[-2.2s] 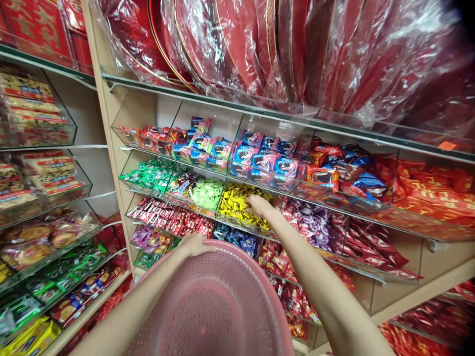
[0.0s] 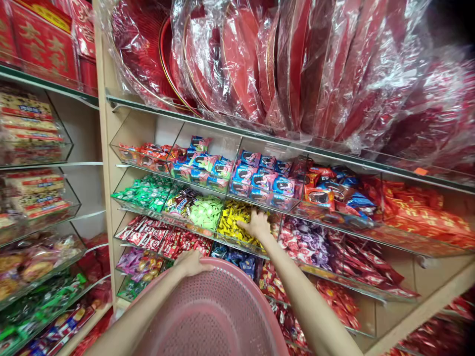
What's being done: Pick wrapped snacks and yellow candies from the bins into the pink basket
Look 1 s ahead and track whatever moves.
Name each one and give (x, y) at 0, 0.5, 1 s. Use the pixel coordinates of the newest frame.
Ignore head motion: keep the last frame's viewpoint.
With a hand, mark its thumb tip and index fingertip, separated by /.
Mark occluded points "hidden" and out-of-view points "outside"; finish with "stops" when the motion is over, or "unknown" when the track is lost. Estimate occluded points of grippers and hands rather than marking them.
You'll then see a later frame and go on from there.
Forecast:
right hand: (239, 222)/(251, 211) (238, 222)/(240, 213) (241, 214)/(243, 209)

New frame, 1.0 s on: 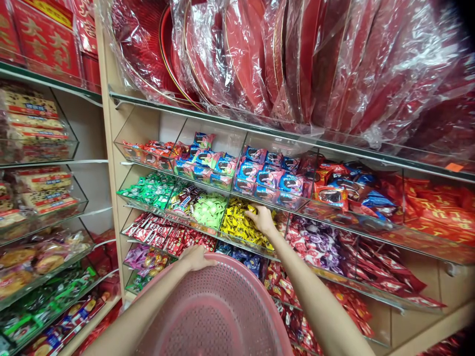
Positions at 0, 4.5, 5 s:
pink plastic basket: (210, 320) (208, 343) (210, 341)
left hand: (218, 263)/(204, 259) (221, 271)/(206, 268) (222, 272)/(209, 270)

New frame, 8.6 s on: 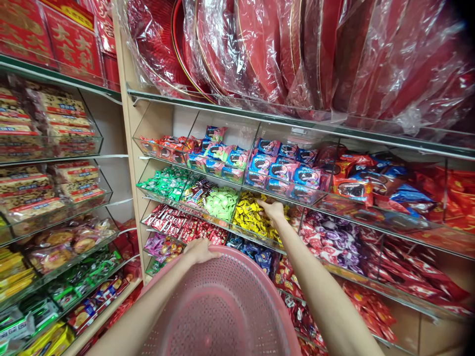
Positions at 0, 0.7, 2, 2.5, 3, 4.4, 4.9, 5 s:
pink plastic basket: (217, 314) (215, 317) (217, 321) (222, 321) (223, 320) stops
handful of yellow candies: (264, 206) (253, 225) hidden hidden outside hidden outside hidden
left hand: (223, 254)/(208, 253) (224, 253)/(209, 253) (224, 254)/(211, 254) (231, 255)/(216, 252) (232, 255)/(217, 254) stops
right hand: (255, 198)/(261, 201) (255, 218)/(252, 218) unknown

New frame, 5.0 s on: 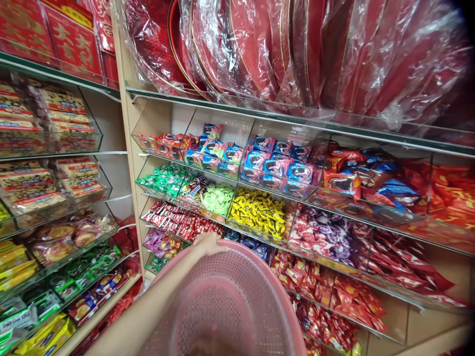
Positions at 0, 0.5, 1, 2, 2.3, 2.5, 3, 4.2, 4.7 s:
pink plastic basket: (221, 309) (218, 310) (219, 305) (215, 300) (214, 300) (214, 299) (217, 302) (211, 315) (211, 319)
handful of yellow candies: hidden hidden (243, 201) (243, 201) (241, 202) (240, 201) (244, 198) (222, 298) (204, 355)
left hand: (231, 249)/(216, 248) (230, 249)/(218, 248) (227, 246)/(214, 247) (223, 243)/(210, 240) (221, 243)/(209, 242) (222, 243)/(209, 242) (224, 243)/(211, 240) (228, 243)/(213, 241) (224, 244)/(211, 241)
right hand: (188, 352)/(184, 350) (227, 263)/(227, 245) (246, 218)/(255, 204) (232, 212)/(237, 197) (234, 210)/(236, 200) (235, 209)/(235, 200) (239, 198)/(240, 194) (220, 294)/(217, 285) outside/(199, 355)

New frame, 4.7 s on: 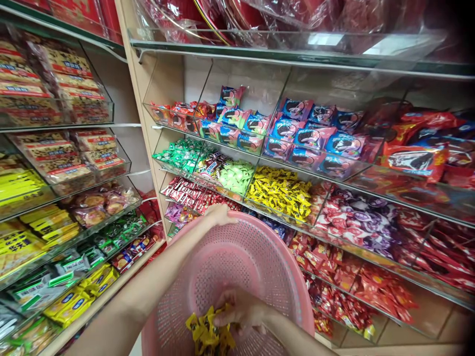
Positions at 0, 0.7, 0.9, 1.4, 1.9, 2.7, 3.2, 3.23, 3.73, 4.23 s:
pink plastic basket: (226, 287) (226, 285) (226, 285) (225, 286) (224, 285) (223, 283) (229, 274) (228, 273) (233, 271) (233, 269)
handful of yellow candies: (221, 316) (222, 317) (222, 314) (218, 318) (220, 307) (215, 290) hidden hidden hidden hidden
right hand: (213, 326)/(216, 315) (214, 335)/(212, 316) (213, 318)/(212, 315) (204, 324)/(210, 321) (215, 298)/(210, 299) (217, 298)/(212, 282) (234, 258)/(231, 245) (234, 258)/(231, 245) (254, 188)/(269, 178) (253, 188)/(265, 176)

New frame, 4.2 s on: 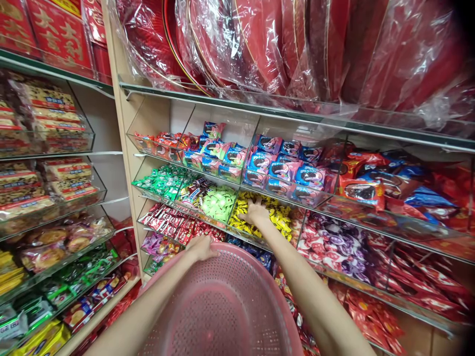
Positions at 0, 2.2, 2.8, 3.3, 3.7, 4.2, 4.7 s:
pink plastic basket: (217, 312) (214, 318) (207, 335) (206, 341) (206, 346) (204, 354) outside
handful of yellow candies: (255, 206) (271, 209) (214, 349) outside outside outside outside
right hand: (237, 216)/(249, 202) (270, 193)/(265, 193) (200, 351)/(196, 344) outside outside outside outside

